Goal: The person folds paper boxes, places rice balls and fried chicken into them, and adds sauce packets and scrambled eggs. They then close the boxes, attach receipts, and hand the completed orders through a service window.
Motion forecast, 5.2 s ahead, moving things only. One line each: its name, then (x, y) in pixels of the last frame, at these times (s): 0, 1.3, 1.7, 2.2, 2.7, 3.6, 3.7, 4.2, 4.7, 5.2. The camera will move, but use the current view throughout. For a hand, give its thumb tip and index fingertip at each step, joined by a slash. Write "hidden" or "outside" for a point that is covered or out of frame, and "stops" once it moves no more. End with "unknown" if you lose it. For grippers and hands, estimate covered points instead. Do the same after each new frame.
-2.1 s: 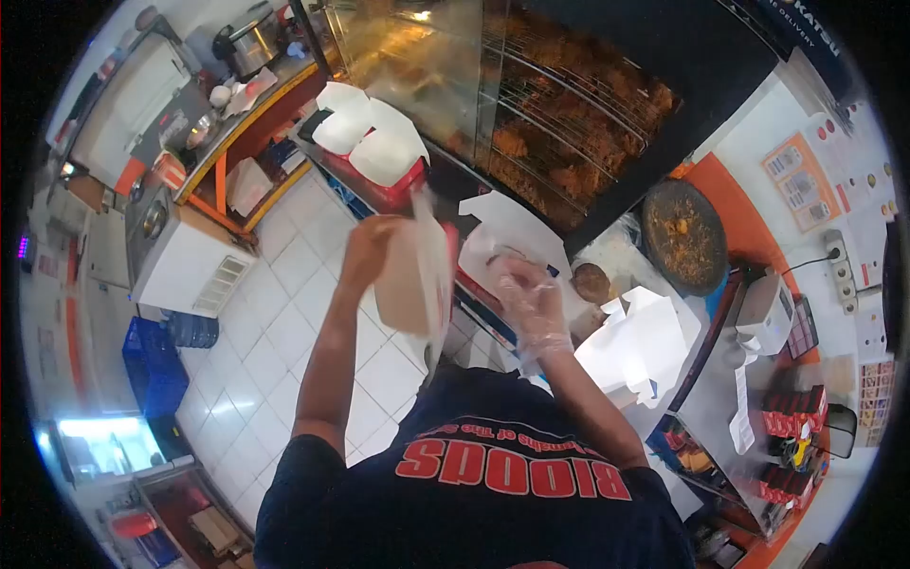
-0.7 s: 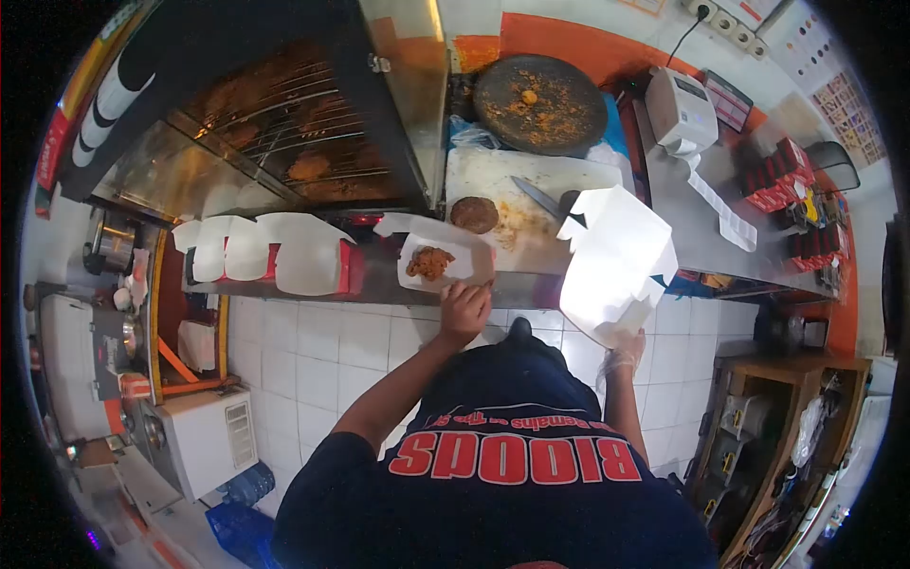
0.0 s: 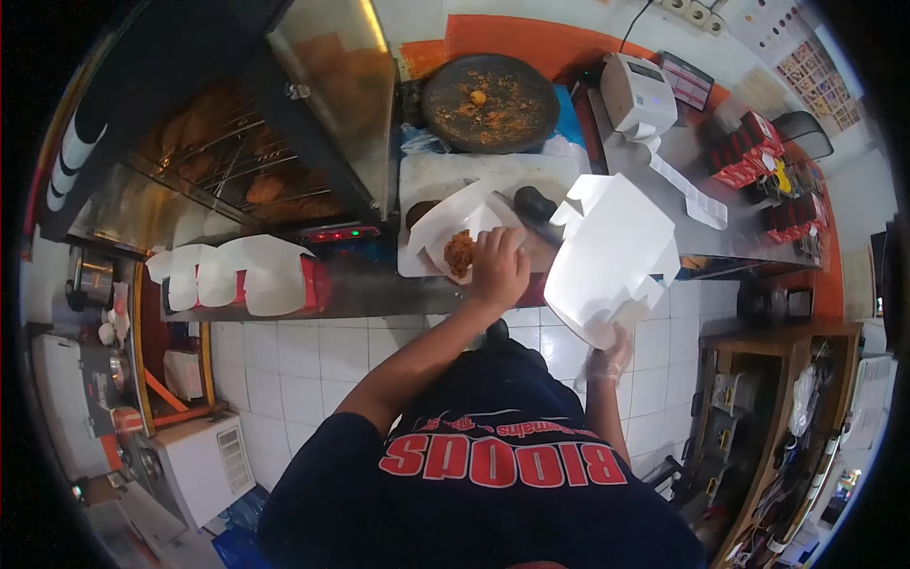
red and white paper box: hidden hidden hidden (543, 155) (412, 304) (319, 311) (339, 290) (338, 388) (311, 377) (291, 380)
stack of unfolded paper boxes: (609, 259) (405, 358) (547, 146) (476, 108) (452, 137) stops
dark stone pestle: (536, 208) (513, 118) hidden hidden hidden hidden hidden hidden hidden hidden
left hand: (532, 258)/(524, 232) (349, 419)/(361, 395) (547, 316)/(560, 289) (542, 276)/(531, 261) (374, 377)/(372, 363) (342, 409)/(349, 399) (328, 401)/(327, 381) (356, 409)/(351, 386) (277, 381)/(276, 358) (262, 374)/(252, 360)
right hand: (603, 328)/(615, 323) (525, 97)/(538, 89) (566, 301)/(558, 254) (563, 238)/(562, 210) (550, 135)/(545, 133) (447, 299)/(443, 238) (416, 319)/(423, 243) (399, 405)/(335, 390) (340, 437)/(343, 410) (320, 398)/(314, 400)

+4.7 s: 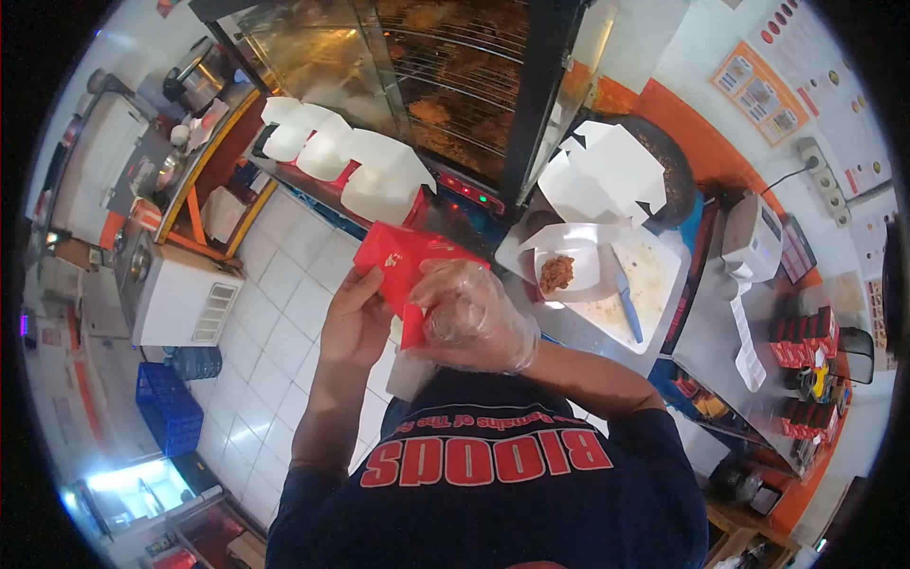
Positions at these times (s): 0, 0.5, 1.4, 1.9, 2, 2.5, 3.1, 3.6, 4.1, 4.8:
paper box with fried chicken: (566, 265) (566, 265) (567, 265) (572, 267) (572, 266) (575, 268) (550, 241) (469, 213) (586, 265) (586, 265)
red and white paper box: (412, 284) (389, 275) (448, 235) (457, 223) stops
stack of unfolded paper boxes: (603, 178) (603, 178) (603, 178) (603, 178) (603, 178) (603, 178) (702, 193) (666, 258) hidden hidden
left hand: (375, 267)/(384, 248) (372, 251)/(370, 233) (409, 239)/(406, 239) (507, 298)/(511, 285) (535, 300)/(537, 294) (545, 295)/(545, 288) (544, 303)/(548, 287) (522, 316)/(535, 299) (196, 28)/(195, 11) unknown
right hand: (416, 351)/(447, 328) (418, 307)/(419, 304) (559, 280)/(568, 276) (551, 269)/(560, 263) (547, 266)/(560, 267) (642, 227)/(638, 231) (704, 242)/(699, 247) (633, 342)/(624, 340) (398, 219)/(448, 174) (436, 329)/(452, 315)

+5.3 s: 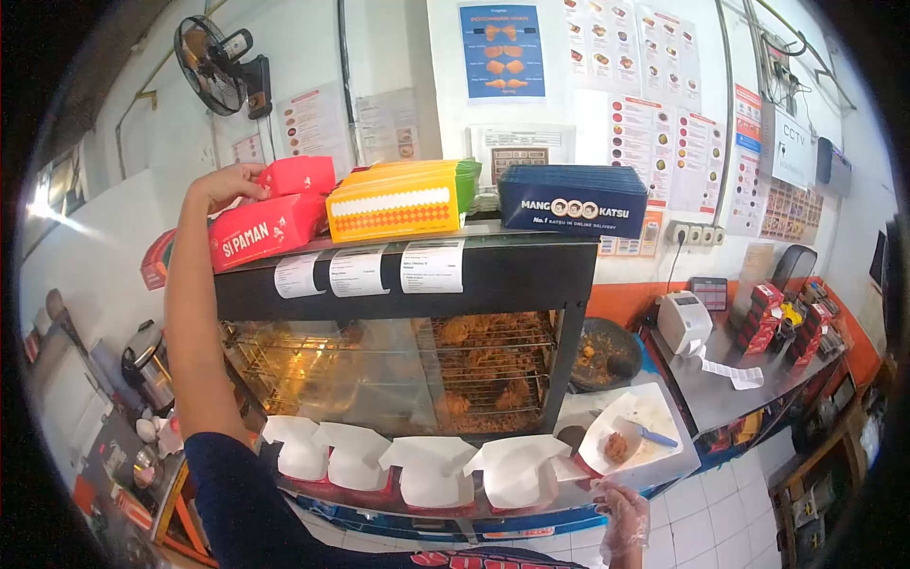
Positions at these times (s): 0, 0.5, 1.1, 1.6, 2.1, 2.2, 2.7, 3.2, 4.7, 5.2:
stack of unfolded paper boxes: (296, 178) (284, 199) hidden hidden hidden hidden hidden hidden hidden hidden
left hand: (266, 190)/(278, 184) (287, 198)/(296, 189) (672, 561)/(692, 547) (792, 549)/(792, 550) unknown
right hand: (612, 494)/(604, 486) (606, 494)/(599, 489) outside/(665, 553) unknown

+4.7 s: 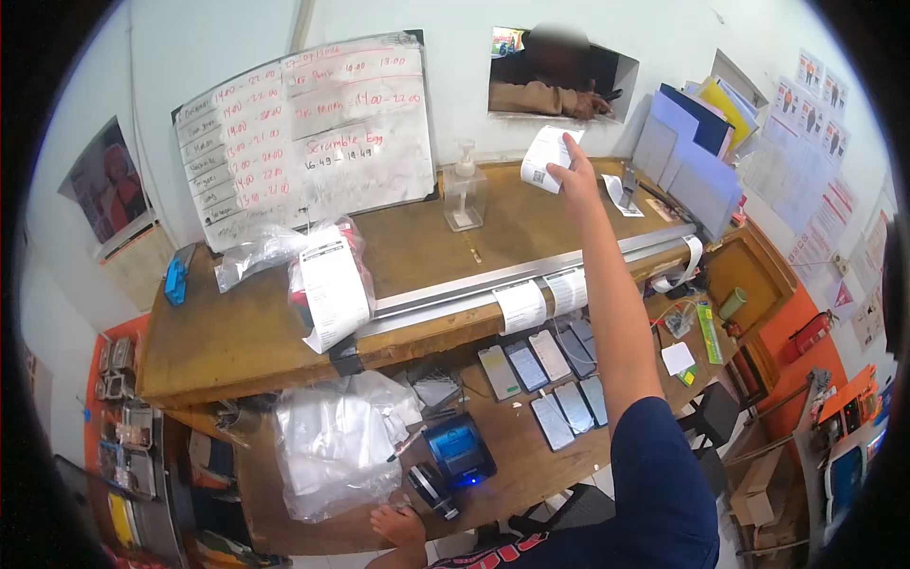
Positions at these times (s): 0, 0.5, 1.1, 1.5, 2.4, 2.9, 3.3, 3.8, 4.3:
white paper receipt: (549, 158) (544, 143) (559, 102) hidden hidden hidden hidden hidden hidden
left hand: (403, 509)/(390, 510) (401, 509)/(388, 510) (401, 505)/(386, 504) (384, 539)/(373, 535) unknown
right hand: (547, 164)/(561, 134) (541, 147)/(560, 124) (558, 145)/(568, 126) (426, 450)/(420, 440) unknown

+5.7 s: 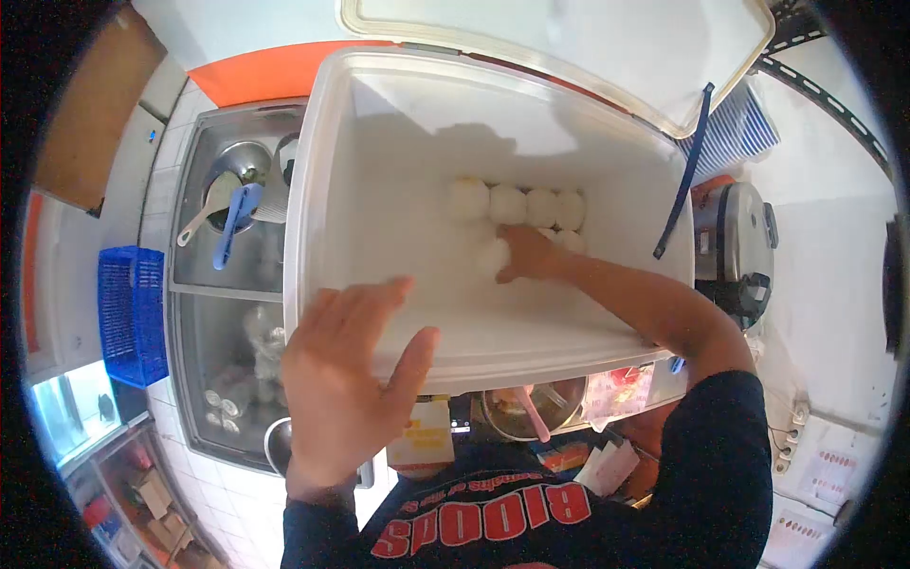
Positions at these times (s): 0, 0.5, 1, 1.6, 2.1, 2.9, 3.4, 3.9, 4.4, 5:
paper-wrapped rice ball: (492, 256) (351, 304) (294, 299) (308, 400) (307, 439) (328, 447) (356, 443) (433, 518) (440, 566) outside
paper-wrapped rice ball: (468, 199) (474, 195) (452, 186) (336, 305) (320, 340) (339, 355) (356, 351) (432, 458) (473, 520) (502, 532)
paper-wrapped rice ball: hidden hidden hidden hidden hidden (542, 273) (567, 216) (450, 555) outside outside
paper-wrapped rice ball: (569, 242) (569, 242) (569, 242) (569, 242) (569, 242) (569, 242) (569, 242) (569, 242) (563, 255) (667, 283)
left hand: (419, 331)/(398, 289) (324, 370)/(287, 250) (272, 335)/(231, 247) (202, 395)/(264, 279) (207, 454)/(255, 309) (240, 471)/(284, 310) (295, 503)/(287, 304) (394, 559)/(349, 425) outside/(425, 492) (425, 568)/(456, 488)
right hand: (502, 282)/(498, 231) (462, 215)/(491, 194) (435, 244)/(451, 155) (505, 210)/(490, 187) (526, 258)/(498, 217) (564, 292)/(533, 271) (588, 243)/(560, 192) outside/(467, 563) (575, 260)/(553, 249) (692, 342)/(672, 286)

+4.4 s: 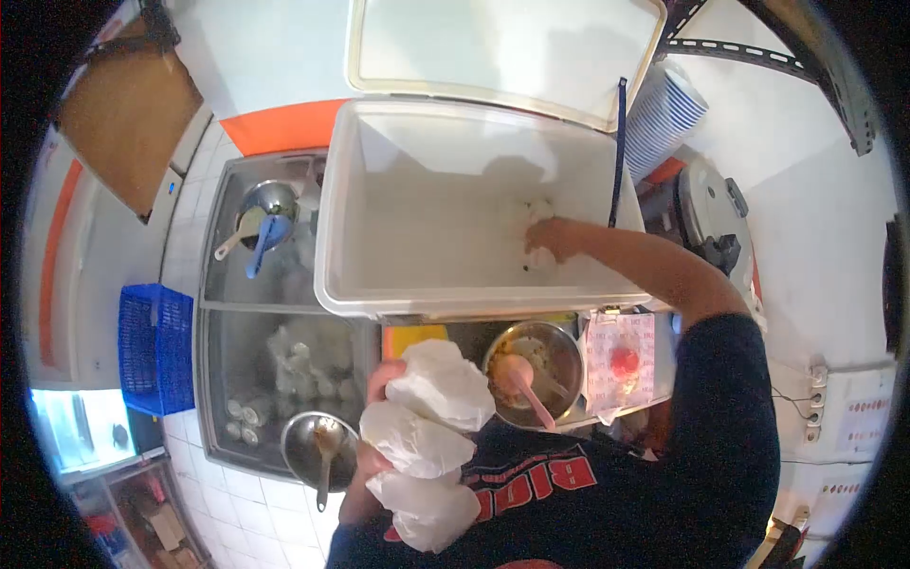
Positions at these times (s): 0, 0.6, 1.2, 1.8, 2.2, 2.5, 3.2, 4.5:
paper-wrapped rice ball: (415, 441) (438, 463) outside outside outside outside outside outside
paper-wrapped rice ball: (442, 383) (472, 409) outside outside outside outside outside outside
paper-wrapped rice ball: (425, 511) (435, 529) outside outside outside outside outside outside
paper-wrapped rice ball: (540, 253) (614, 236) outside outside outside outside outside outside
left hand: (386, 462)/(404, 361) (400, 436)/(429, 361) outside/(677, 560) outside outside outside outside outside
right hand: (548, 252)/(527, 246) (630, 262)/(608, 229) outside outside outside outside outside outside

